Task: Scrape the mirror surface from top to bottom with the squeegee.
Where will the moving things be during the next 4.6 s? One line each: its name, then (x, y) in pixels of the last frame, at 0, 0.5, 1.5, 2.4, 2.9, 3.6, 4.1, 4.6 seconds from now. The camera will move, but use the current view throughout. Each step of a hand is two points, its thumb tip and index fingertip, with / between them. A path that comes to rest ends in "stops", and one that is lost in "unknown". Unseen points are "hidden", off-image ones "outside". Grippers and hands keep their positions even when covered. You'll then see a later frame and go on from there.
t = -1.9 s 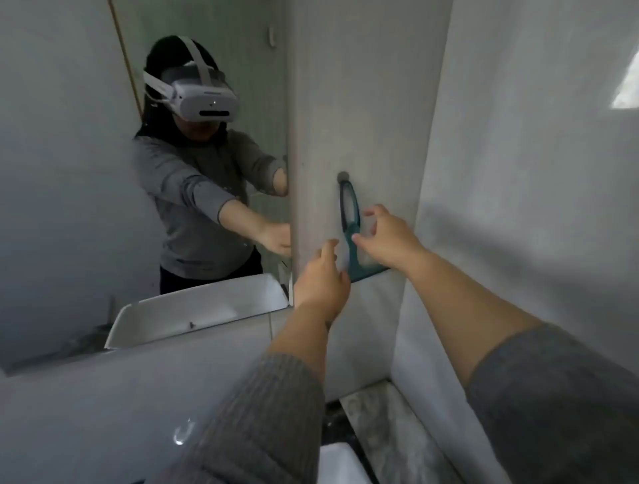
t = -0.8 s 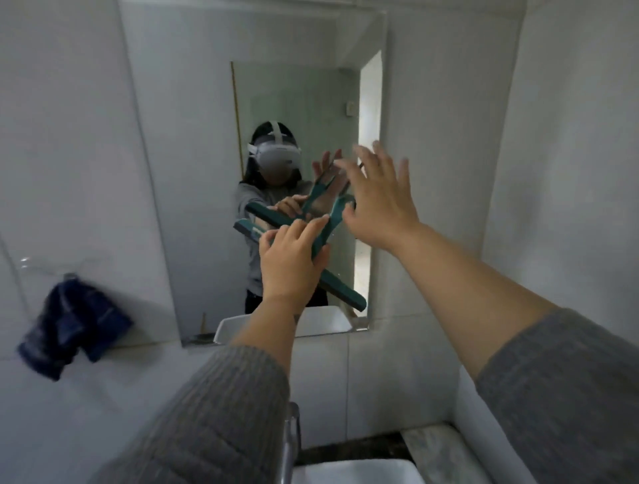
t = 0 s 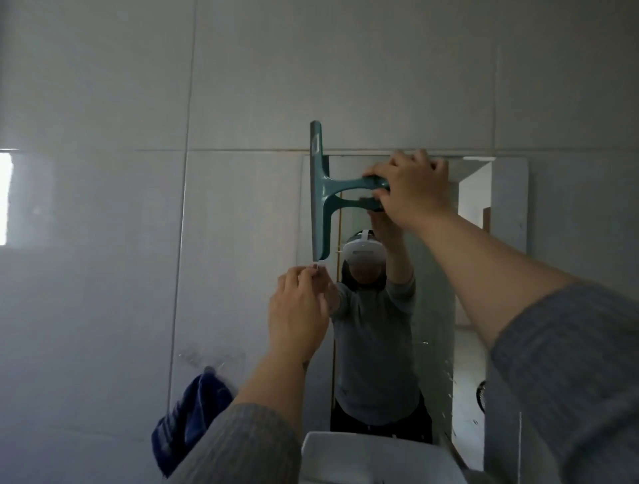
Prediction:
teal squeegee: (337, 188) (332, 180) (495, 209) (370, 254) (378, 277) (490, 318) (474, 348) (393, 355)
left hand: (324, 291)/(314, 268) (338, 305)/(325, 253) (340, 310)/(322, 256) (328, 310)/(298, 259) (340, 320)/(318, 272) (345, 333)/(330, 282) (349, 329)/(332, 283) (326, 317)/(318, 289)
right hand: (376, 181)/(364, 167) (363, 177)/(354, 164) (504, 234)/(505, 226) (358, 277)/(369, 269) (402, 300)/(397, 277) (501, 354)/(505, 342) (463, 379)/(469, 375) (381, 385)/(394, 374)

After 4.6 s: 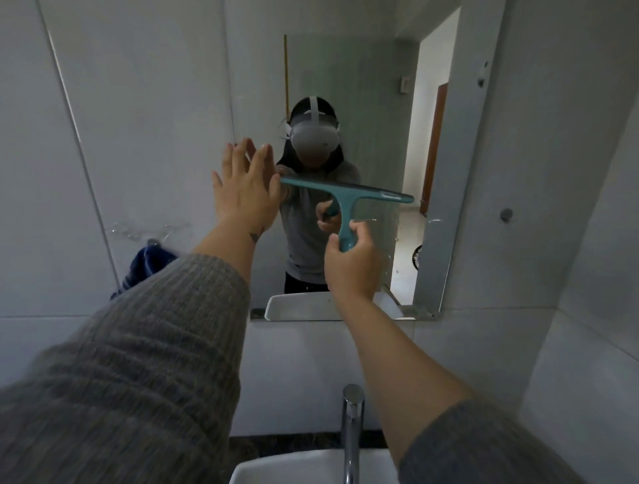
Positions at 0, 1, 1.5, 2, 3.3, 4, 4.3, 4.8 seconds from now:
teal squeegee: (346, 203) (394, 237) (420, 265) (374, 290) (395, 313) (433, 349) (465, 357) (509, 308)
left hand: (275, 173)/(263, 143) (313, 249)/(302, 206) (303, 254)/(298, 210) (300, 242)/(298, 210) (333, 301)/(333, 265) (380, 329)/(394, 292) (446, 365)/(473, 344) (487, 337)/(505, 302)
right hand: (334, 231)/(348, 222) (413, 272)/(415, 253) (423, 300)/(430, 294) (367, 325)/(372, 322) (404, 354)/(409, 341) (450, 378)/(462, 375) (511, 378)/(515, 360) (519, 245)/(541, 221)

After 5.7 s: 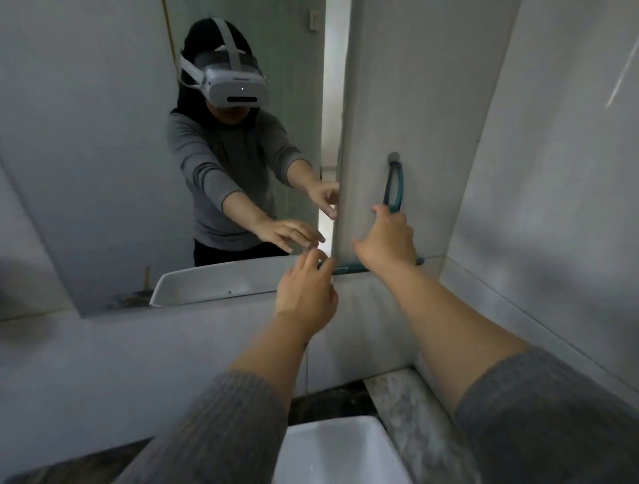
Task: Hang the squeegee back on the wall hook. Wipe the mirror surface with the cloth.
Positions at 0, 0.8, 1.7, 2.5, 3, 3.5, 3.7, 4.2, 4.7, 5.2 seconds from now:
left hand: (329, 282)/(334, 258) outside outside outside (40, 6)/outside (39, 9)/outside (43, 11)/outside (124, 80)/outside (123, 82)/outside (40, 132)/outside
right hand: (358, 236)/(375, 207) outside outside outside outside outside outside outside outside outside

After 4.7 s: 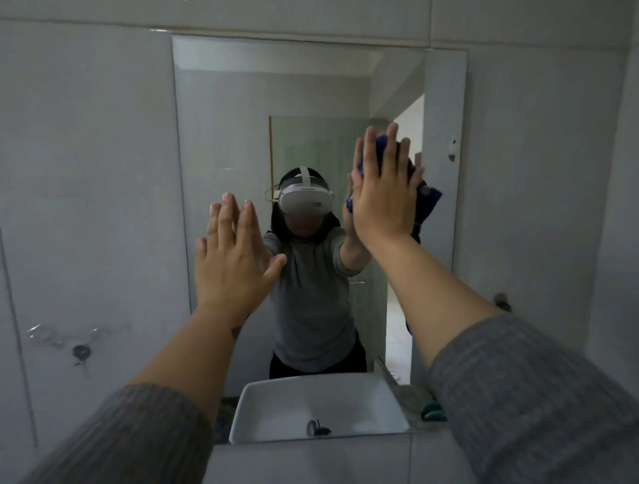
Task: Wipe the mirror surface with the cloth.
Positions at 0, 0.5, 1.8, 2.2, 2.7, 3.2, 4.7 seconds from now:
dark blue checked cloth: (393, 188) (236, 203) (413, 263) (369, 314) (238, 321) (319, 359) (228, 424)
left hand: (285, 253)/(243, 198) (225, 290)/(165, 244) (251, 314)/(205, 267) (246, 321)/(192, 273) (234, 406)/(176, 368) (243, 420)/(180, 382) outside/(105, 461)
right hand: (358, 169)/(375, 132) (203, 201)/(194, 156) (386, 257)/(409, 224) (337, 305)/(365, 272) (204, 334)/(199, 293) (286, 364)/(284, 323) (209, 445)/(183, 422)

